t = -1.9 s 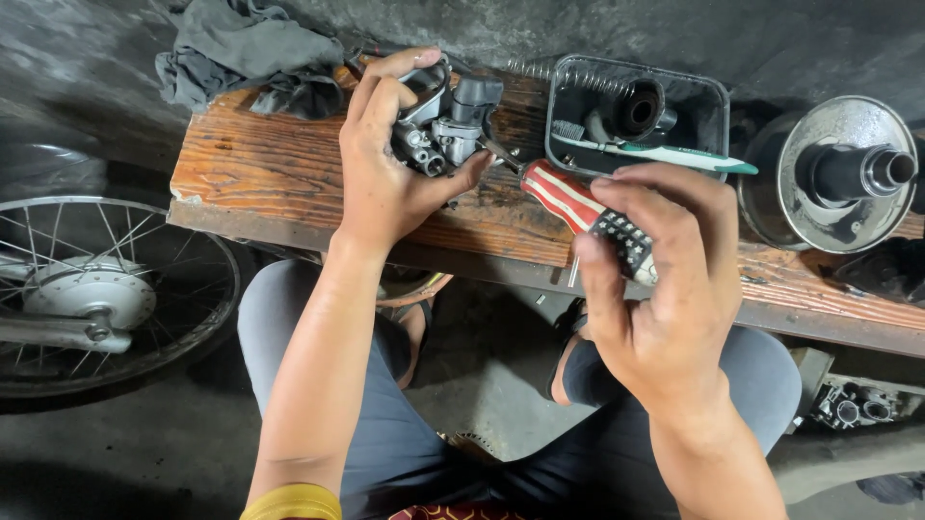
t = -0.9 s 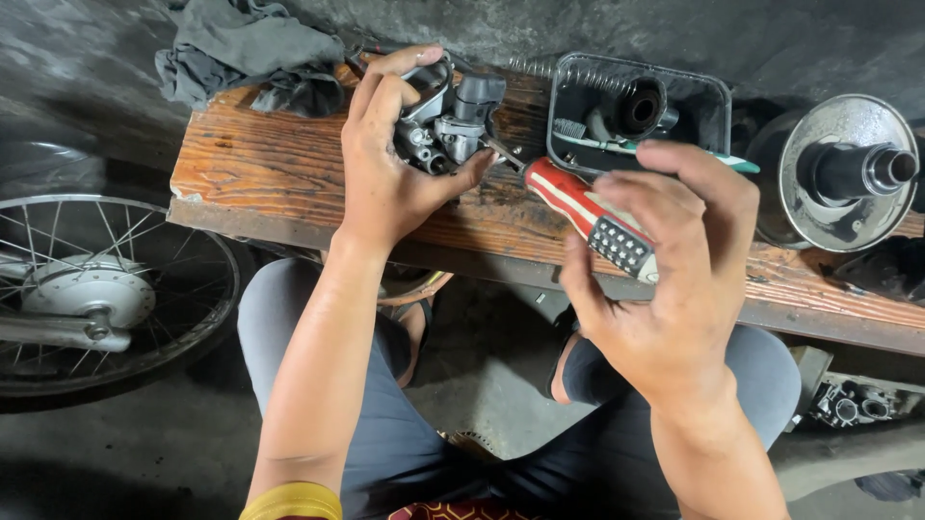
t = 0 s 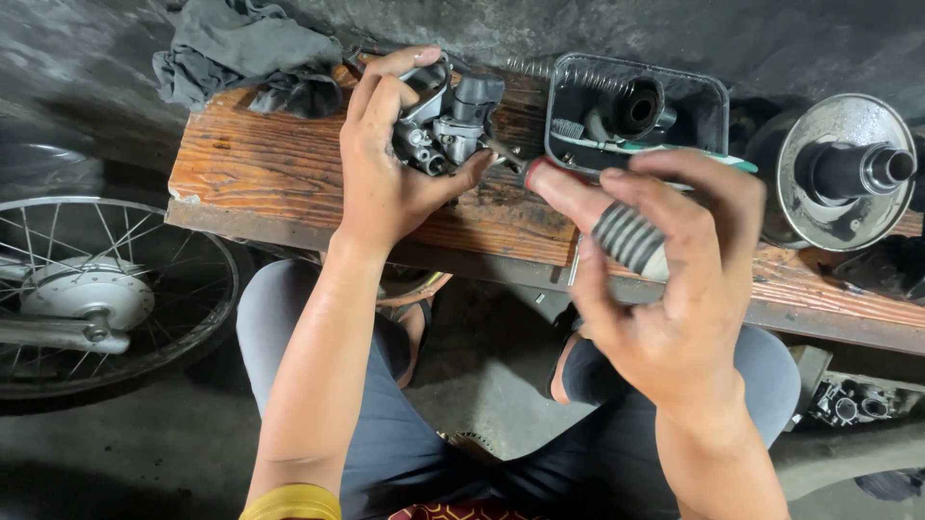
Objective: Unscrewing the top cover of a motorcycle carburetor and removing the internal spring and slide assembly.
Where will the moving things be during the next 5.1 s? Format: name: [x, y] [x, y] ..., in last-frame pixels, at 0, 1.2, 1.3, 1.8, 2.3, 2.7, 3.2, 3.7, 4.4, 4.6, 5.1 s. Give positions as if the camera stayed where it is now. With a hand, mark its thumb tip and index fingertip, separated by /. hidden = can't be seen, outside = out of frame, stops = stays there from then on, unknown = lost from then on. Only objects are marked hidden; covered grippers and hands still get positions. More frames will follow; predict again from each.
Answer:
screwdriver with stars-and-stripes handle: [584, 207] [586, 209] [583, 209] [591, 204] [587, 211] [604, 197] [595, 212] [577, 201] [588, 206] stops
metal carburetor body: [423, 121] [423, 120] [423, 121] [425, 122] [426, 121] [428, 121] [432, 119] [434, 121] [443, 121] [445, 121] [456, 122]
black-capped carburetor valve assembly with cable: [468, 114] [468, 112] [468, 113] [470, 114] [471, 114] [472, 115] [477, 113] [479, 114] [486, 112] [487, 112] [499, 117]
left hand: [489, 154]/[421, 119] [490, 153]/[419, 117] [489, 152]/[419, 119] [493, 154]/[421, 121] [494, 155]/[422, 121] [493, 155]/[420, 122] [489, 160]/[427, 123] [489, 160]/[429, 121] [488, 162]/[448, 105] [490, 156]/[445, 111] [494, 161]/[463, 91]
right hand: [591, 237]/[619, 175] [564, 239]/[609, 181] [590, 229]/[606, 186] [596, 238]/[609, 198] [574, 236]/[606, 189] [615, 214]/[633, 206] [609, 223]/[638, 217] [588, 213]/[616, 206] [599, 234]/[624, 192] [599, 214]/[625, 192] [636, 211]/[617, 181]

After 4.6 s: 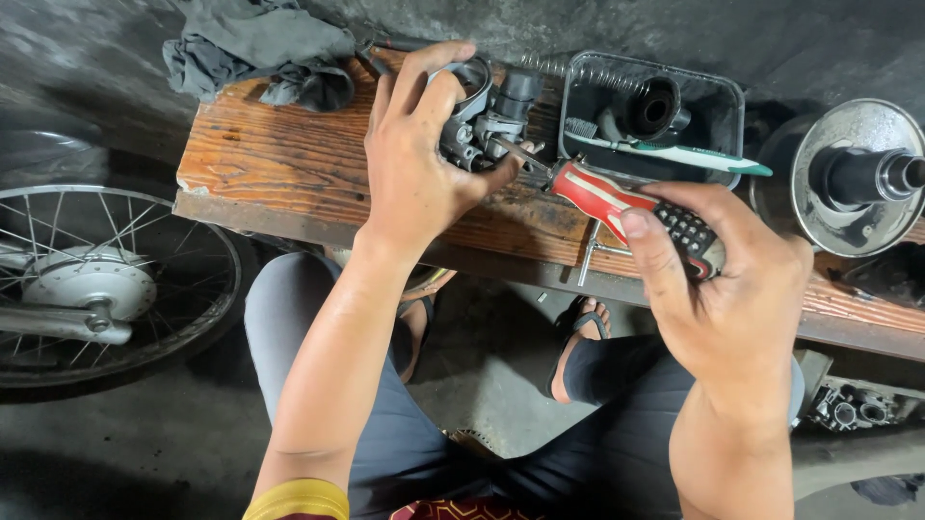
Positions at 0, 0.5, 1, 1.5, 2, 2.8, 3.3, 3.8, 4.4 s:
left hand: [509, 154]/[469, 107] [513, 159]/[488, 88] [507, 156]/[479, 99] [512, 157]/[467, 111] stops
right hand: [625, 214]/[650, 193] [667, 212]/[647, 182] [625, 223]/[672, 169] [623, 233]/[656, 168] [612, 219]/[686, 168] [610, 223]/[683, 169] [623, 234]/[654, 193] [587, 237]/[676, 164] [631, 237]/[671, 176]

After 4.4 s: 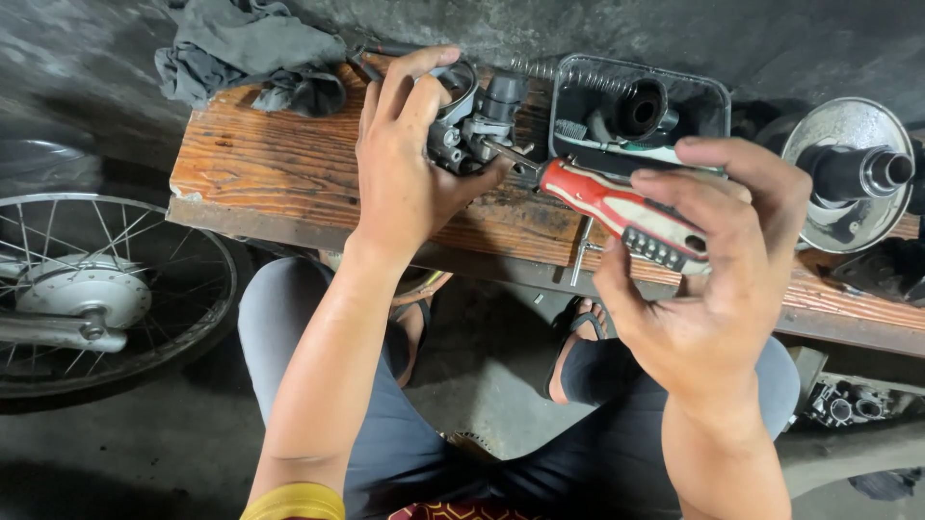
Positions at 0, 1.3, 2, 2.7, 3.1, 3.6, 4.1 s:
screwdriver with stars-and-stripes handle: [606, 204] [606, 207] [624, 198] [626, 257] [700, 203] [717, 226] [704, 234]
right hand: [615, 236]/[650, 174] [584, 233]/[656, 175] [630, 210]/[678, 186] [657, 205]/[664, 175] [791, 160]/[797, 152] [798, 213]/[788, 208] [695, 245]/[717, 229]

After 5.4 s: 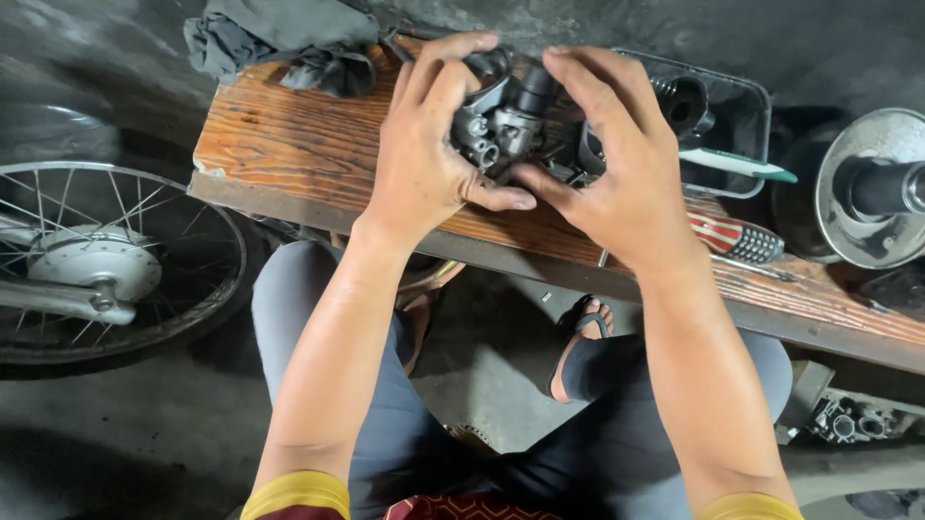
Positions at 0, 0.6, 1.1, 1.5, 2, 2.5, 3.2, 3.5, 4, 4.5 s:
metal carburetor body: [481, 113] [485, 113] [463, 118] [444, 87] [462, 84] [462, 84] [463, 72] stops
black-capped carburetor valve assembly with cable: [526, 111] [556, 128] [603, 113] [620, 158] [604, 179] [601, 179] [623, 169] [601, 183] [488, 85] [489, 94]
left hand: [555, 212]/[472, 111] [529, 176]/[471, 103] [493, 143]/[442, 107] [474, 110]/[410, 66] [492, 105]/[436, 45] [494, 94]/[430, 24] [590, 208]/[625, 128] [590, 219]/[636, 139] [486, 110]/[469, 22] [480, 121]/[468, 30]
right hand: [511, 175]/[547, 63] [531, 183]/[573, 76] [563, 180]/[640, 58] [591, 230]/[644, 102] [571, 236]/[628, 123] [566, 236]/[627, 122] [671, 151]/[594, 136] [652, 142]/[580, 131] [532, 280]/[496, 258] [541, 308]/[526, 283]

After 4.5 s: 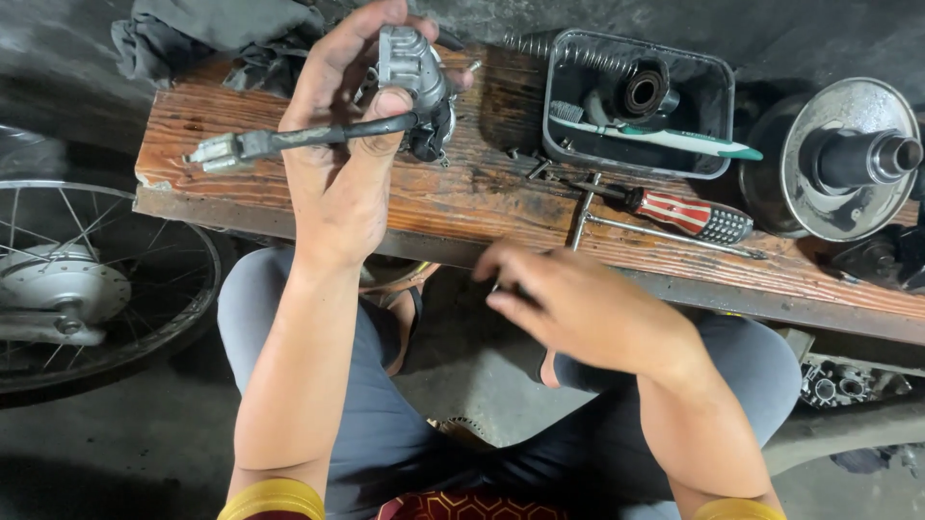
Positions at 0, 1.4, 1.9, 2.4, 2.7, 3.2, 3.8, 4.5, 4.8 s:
black-capped carburetor valve assembly with cable: [413, 84] [430, 96] [438, 98] [438, 96] [442, 99] [442, 101] [436, 93] [420, 87] [419, 90]
left hand: [406, 113]/[385, 15] [418, 114]/[417, 27] [426, 114]/[424, 29] [427, 117]/[424, 28] [432, 120]/[432, 31] [433, 125]/[429, 32] [425, 117]/[425, 25] [408, 110]/[408, 17] [410, 111]/[404, 19]
right hand: [503, 301]/[488, 276] [577, 167]/[574, 139] [591, 174]/[579, 146] [609, 177]/[608, 153] [604, 173]/[603, 159] [612, 192]/[610, 158] [624, 165]/[589, 145] [595, 127]/[581, 110] [572, 127]/[562, 104]

